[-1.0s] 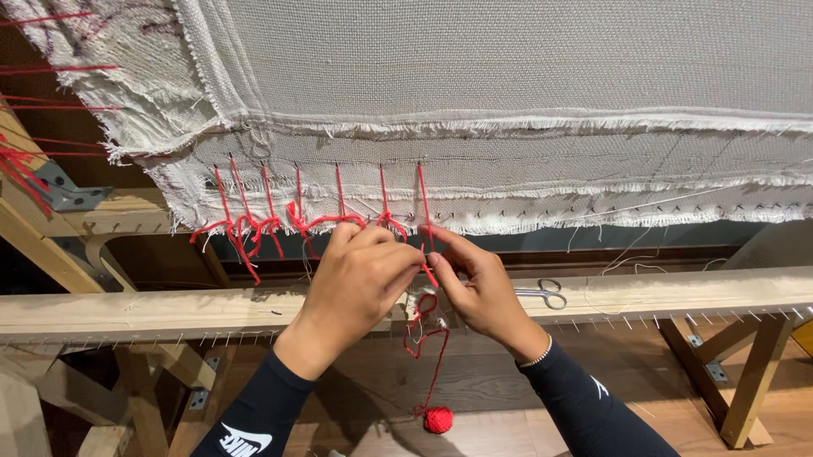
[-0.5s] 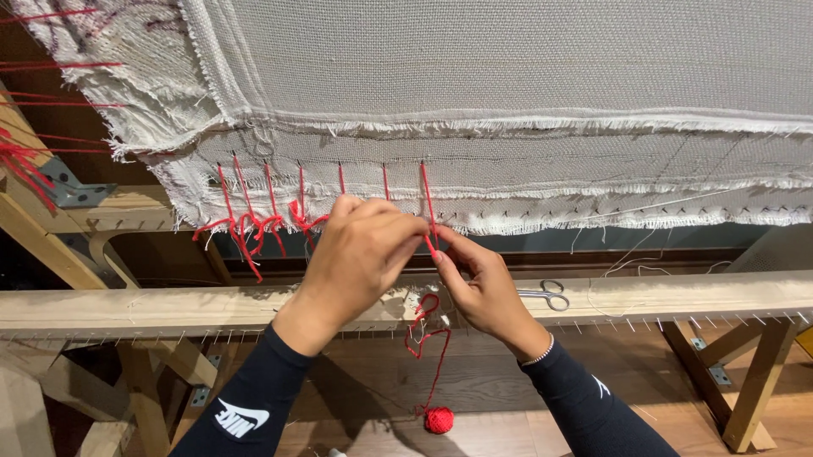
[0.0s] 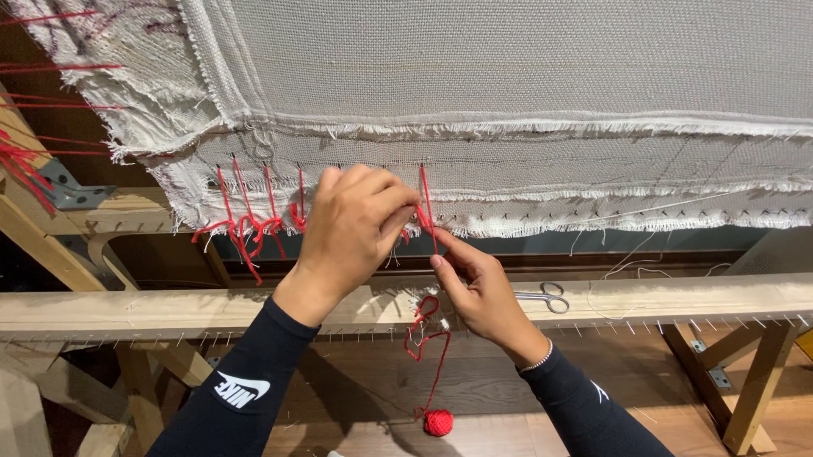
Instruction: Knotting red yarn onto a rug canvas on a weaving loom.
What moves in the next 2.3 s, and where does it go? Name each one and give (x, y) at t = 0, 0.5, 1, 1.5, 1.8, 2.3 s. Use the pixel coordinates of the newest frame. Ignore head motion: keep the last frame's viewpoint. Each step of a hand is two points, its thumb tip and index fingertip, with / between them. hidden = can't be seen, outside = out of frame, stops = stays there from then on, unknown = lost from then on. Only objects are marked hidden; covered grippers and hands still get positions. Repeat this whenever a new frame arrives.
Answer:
red yarn strand: (427, 218) (420, 219) (416, 219) (413, 220) (412, 222) (411, 227)
left hand: (416, 211)/(414, 203) (396, 199)/(393, 199) (395, 204)/(393, 201) (391, 214)/(386, 212) (389, 215)/(383, 213) (398, 228)/(389, 228)
right hand: (435, 264)/(432, 230) (425, 268)/(422, 234) (420, 266)/(422, 220) (416, 267)/(416, 225) (419, 267)/(419, 224) (421, 271)/(414, 225)

